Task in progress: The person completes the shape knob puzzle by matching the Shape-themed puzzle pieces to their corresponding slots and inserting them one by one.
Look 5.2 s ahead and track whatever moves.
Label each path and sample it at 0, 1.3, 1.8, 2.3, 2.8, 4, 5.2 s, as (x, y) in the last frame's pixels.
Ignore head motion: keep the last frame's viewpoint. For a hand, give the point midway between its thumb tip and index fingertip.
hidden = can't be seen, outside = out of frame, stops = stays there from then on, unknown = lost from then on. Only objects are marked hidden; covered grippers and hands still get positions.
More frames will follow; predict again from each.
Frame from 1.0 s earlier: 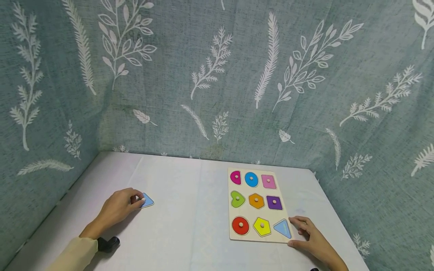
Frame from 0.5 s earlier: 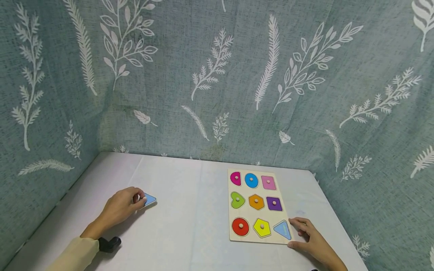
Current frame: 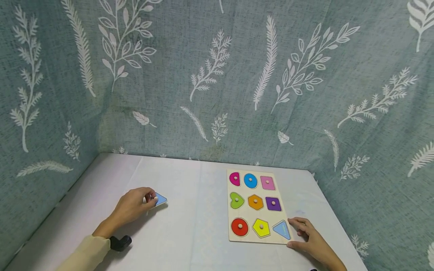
light blue triangle puzzle piece: (159, 199) (187, 199) (200, 199) (212, 200) (227, 206) (259, 221) (281, 230)
left hand: (151, 199) (180, 198) (192, 199) (205, 200) (218, 205) (249, 218) (272, 226)

